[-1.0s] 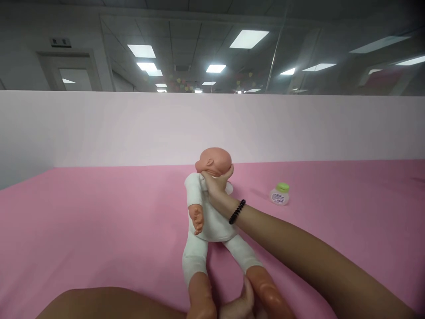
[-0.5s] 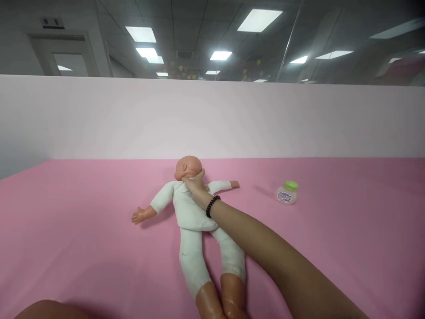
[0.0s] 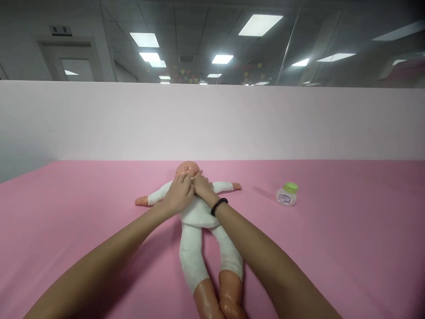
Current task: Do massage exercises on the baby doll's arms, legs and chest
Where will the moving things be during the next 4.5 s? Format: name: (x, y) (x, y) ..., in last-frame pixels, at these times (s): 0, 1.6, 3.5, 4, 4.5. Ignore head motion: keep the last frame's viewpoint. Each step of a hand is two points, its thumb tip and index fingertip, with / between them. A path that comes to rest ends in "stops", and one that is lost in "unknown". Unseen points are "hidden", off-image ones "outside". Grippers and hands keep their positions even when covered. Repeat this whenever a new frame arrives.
right hand: (187, 178)/(197, 174) (202, 198)/(200, 201) (203, 205)/(200, 207) (199, 194)/(195, 196) (197, 189)/(195, 191)

